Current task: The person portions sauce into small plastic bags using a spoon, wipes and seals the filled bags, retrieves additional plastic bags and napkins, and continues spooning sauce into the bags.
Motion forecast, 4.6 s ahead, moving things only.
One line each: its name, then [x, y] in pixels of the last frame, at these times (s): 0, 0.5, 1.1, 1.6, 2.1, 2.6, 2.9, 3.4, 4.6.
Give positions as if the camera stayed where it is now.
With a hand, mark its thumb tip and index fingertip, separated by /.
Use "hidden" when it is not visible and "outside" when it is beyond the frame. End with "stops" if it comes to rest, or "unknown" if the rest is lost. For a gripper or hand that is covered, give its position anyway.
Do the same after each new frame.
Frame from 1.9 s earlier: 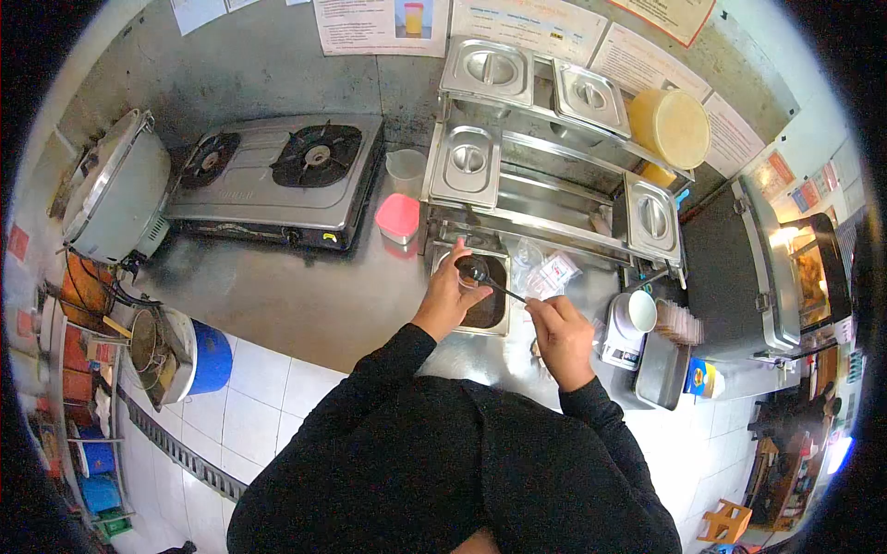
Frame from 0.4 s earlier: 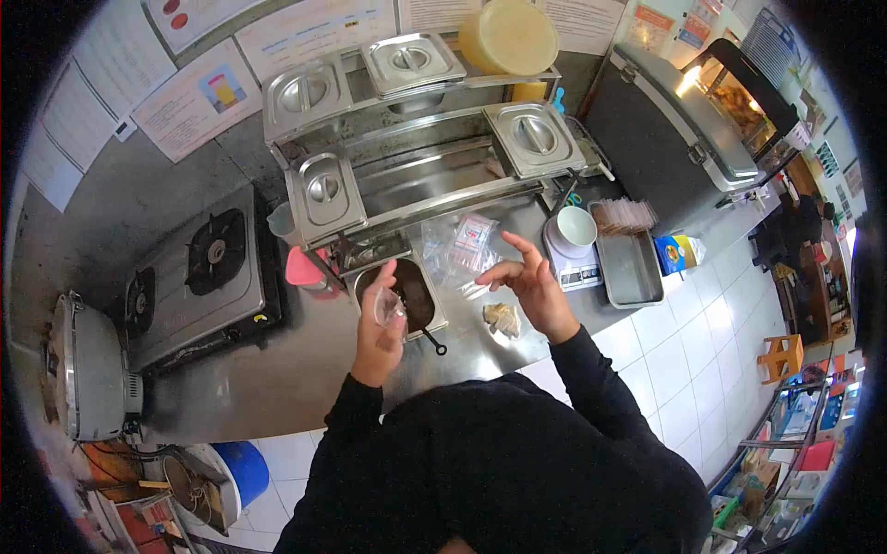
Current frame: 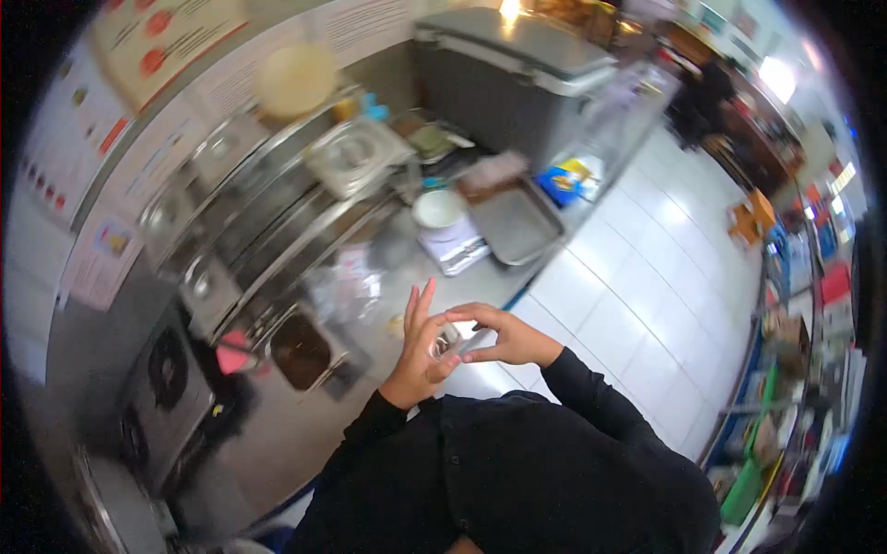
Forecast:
small zip bag of brown sauce: [449, 342] [735, 329] [789, 287] [800, 265] [791, 216] [805, 192] [807, 190] [804, 185] [823, 208]
left hand: [461, 353]/[455, 312] [748, 302]/[742, 298] [790, 272]/[789, 281] [802, 259]/[800, 265] [792, 210]/[791, 213] [805, 187]/[805, 190] [807, 184]/[806, 186] [804, 180]/[803, 182] [824, 205]/[824, 209]
right hand: [467, 361]/[450, 319] [750, 340]/[739, 330] [794, 290]/[792, 292] [803, 319]/[800, 320] [822, 237]/[822, 236] unknown

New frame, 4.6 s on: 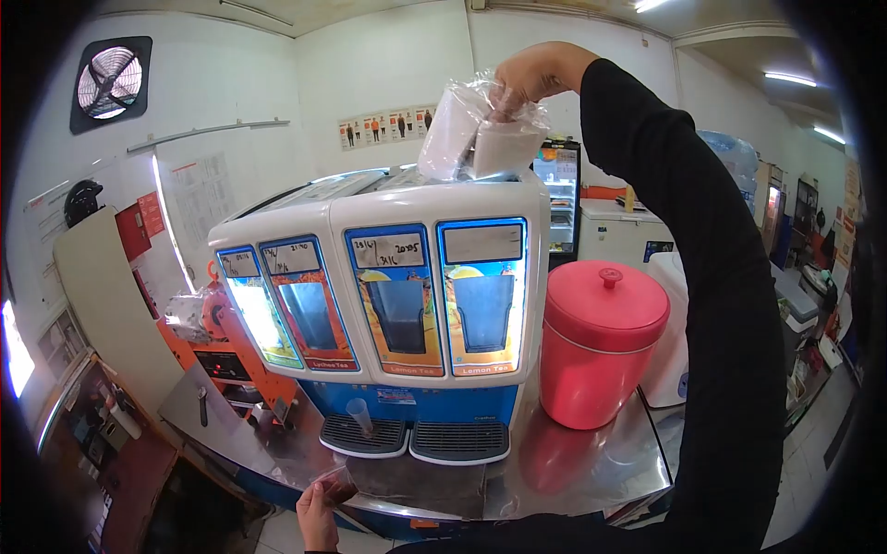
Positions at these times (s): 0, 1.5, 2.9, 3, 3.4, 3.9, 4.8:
small zip bag of brown sauce: [337, 488] [355, 489] [805, 431] [822, 438] hidden hidden hidden
left hand: [317, 482]/[335, 479] [338, 484]/[355, 478] [801, 413]/[807, 415] [819, 420]/[823, 423] unknown
right hand: [503, 121]/[497, 120] [487, 75]/[488, 61] unknown

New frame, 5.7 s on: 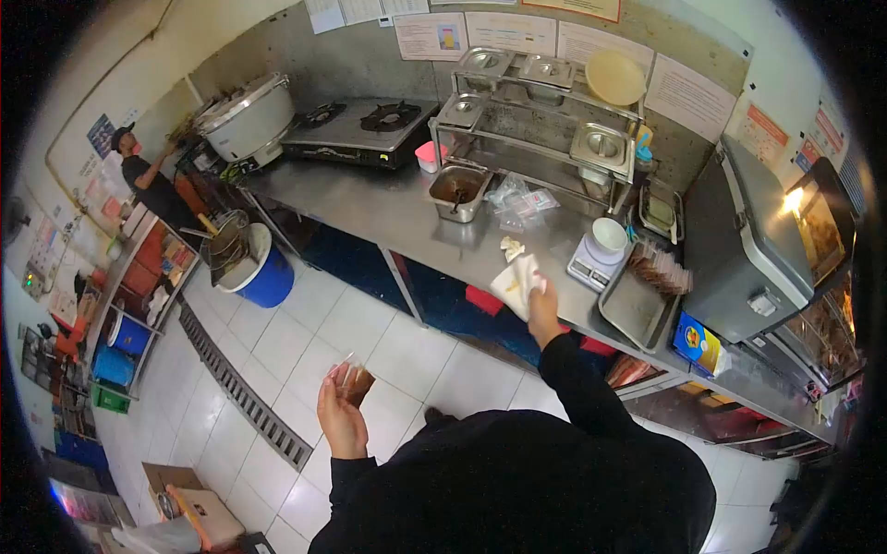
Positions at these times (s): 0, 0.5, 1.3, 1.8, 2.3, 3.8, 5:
small zip bag of brown sauce: [353, 381] [373, 194] [446, 174] [481, 181] [640, 234] [625, 242] [639, 255]
white paper napkins: [517, 285] [538, 251] stops
left hand: [326, 379]/[337, 366] [363, 188]/[372, 193] [443, 171]/[444, 175] [471, 177]/[477, 178] [439, 130]/[450, 130] [592, 209]/[605, 204] [541, 163]/[553, 162]
right hand: [532, 292]/[532, 274] [540, 238]/[560, 228] [448, 174]/[452, 177] [493, 185]/[497, 189] [648, 233]/[652, 235] [630, 246]/[633, 249] [646, 255]/[646, 258]

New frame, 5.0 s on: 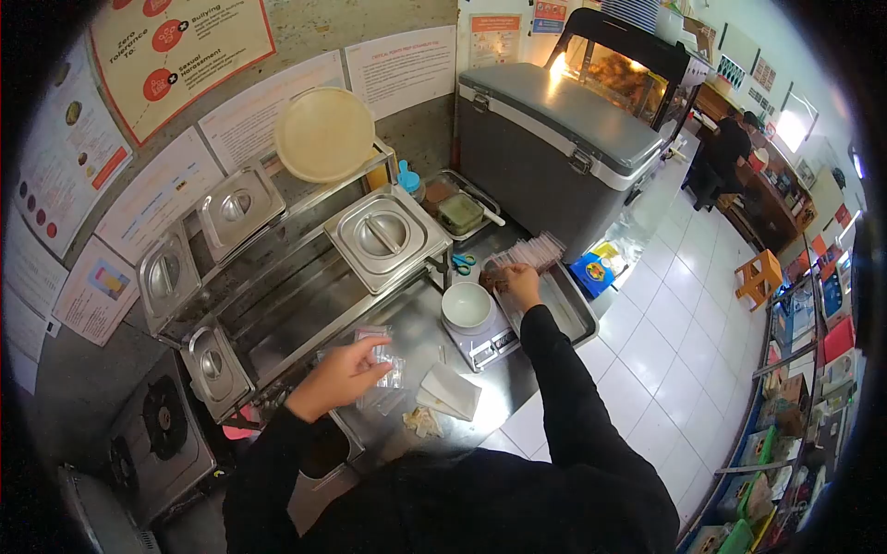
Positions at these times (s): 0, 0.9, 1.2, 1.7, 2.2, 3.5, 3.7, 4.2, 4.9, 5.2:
left hand: [390, 372]/[388, 345] [290, 442]/[287, 418] [291, 439]/[289, 416] [296, 440]/[294, 416] [298, 441]/[297, 417] [303, 441]/[301, 420] stops
right hand: [503, 269]/[503, 270] [511, 263]/[514, 266] [518, 258]/[522, 259] [516, 265]/[519, 265] [489, 268]/[492, 270] [524, 238]/[528, 236] [526, 250]/[534, 243] [514, 257]/[517, 257] stops

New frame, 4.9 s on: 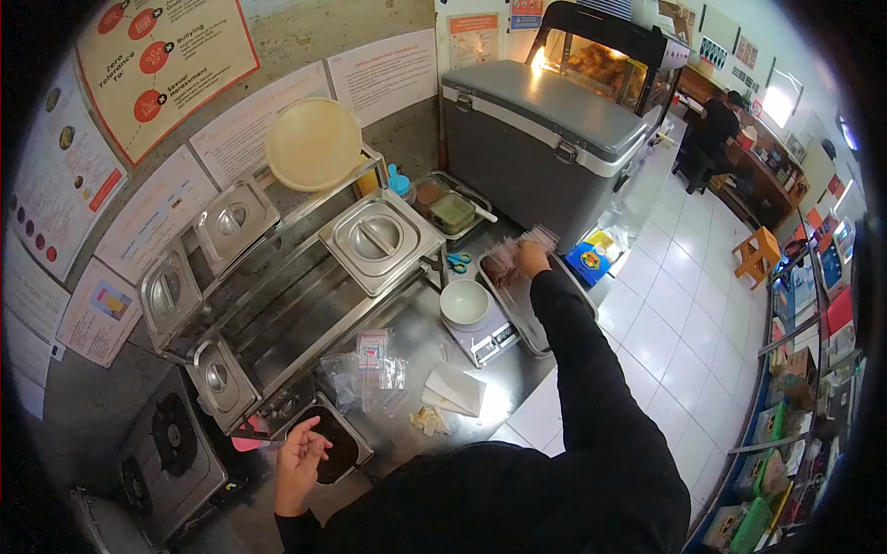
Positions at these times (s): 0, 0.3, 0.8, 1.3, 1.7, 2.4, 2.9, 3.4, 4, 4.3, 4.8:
left hand: [321, 440]/[317, 420] [315, 442]/[313, 422] [323, 442]/[320, 420] [319, 443]/[316, 423] [321, 443]/[317, 423] [321, 444]/[319, 425] [320, 447]/[315, 426] [326, 443]/[322, 423] [324, 442]/[321, 421] outside/[273, 550] unknown
right hand: [513, 251]/[518, 250] [513, 250]/[517, 249] [516, 250]/[516, 246] [513, 253]/[516, 249] [512, 252]/[513, 248] [498, 248]/[509, 248] [491, 250]/[492, 236] [475, 265]/[484, 269] [537, 250]/[540, 246] [518, 258]/[522, 247] [401, 374]/[396, 366]

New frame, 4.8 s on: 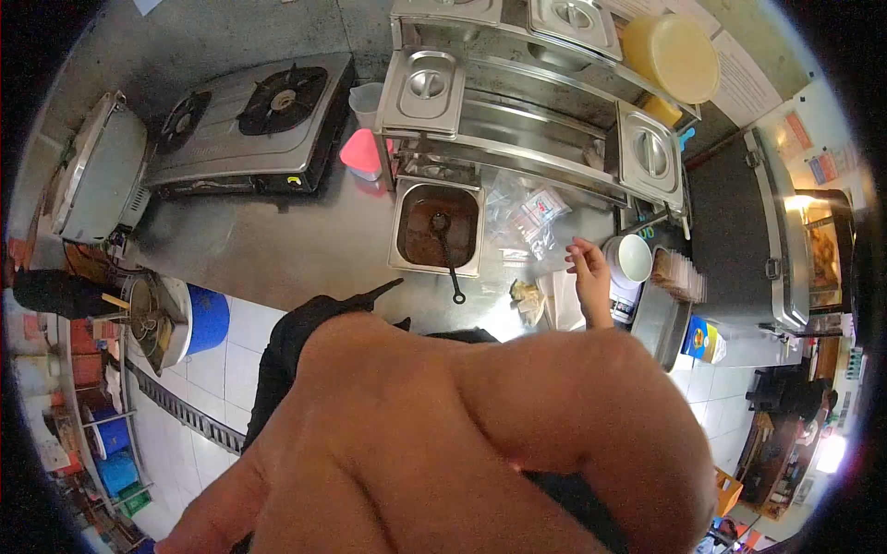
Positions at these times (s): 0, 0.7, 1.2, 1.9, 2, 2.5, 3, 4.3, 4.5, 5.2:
small empty zip bag: hidden hidden [529, 220] [521, 239] [502, 237] [438, 231] [486, 248] [485, 247] [486, 251] [497, 239]
labelled clear pack of zip bags: [538, 213] [538, 213] [538, 213] [538, 213] [538, 213] [538, 213] [530, 233] [531, 238] [532, 241] [514, 228]
left hand: outside outside [144, 410]/[377, 456] [523, 254]/[526, 233] [499, 236]/[501, 222] [428, 219]/[432, 214] [480, 250]/[487, 247] [473, 248]/[473, 240] [480, 257]/[477, 247] [483, 222]/[484, 224]
right hand: [575, 251]/[573, 242] [540, 238]/[527, 206] [540, 238]/[532, 223] [535, 257]/[530, 220] [535, 248]/[538, 210] [518, 259]/[518, 248] [566, 225]/[564, 233] [562, 248]/[563, 232] [559, 271]/[554, 262] [538, 264]/[540, 213]

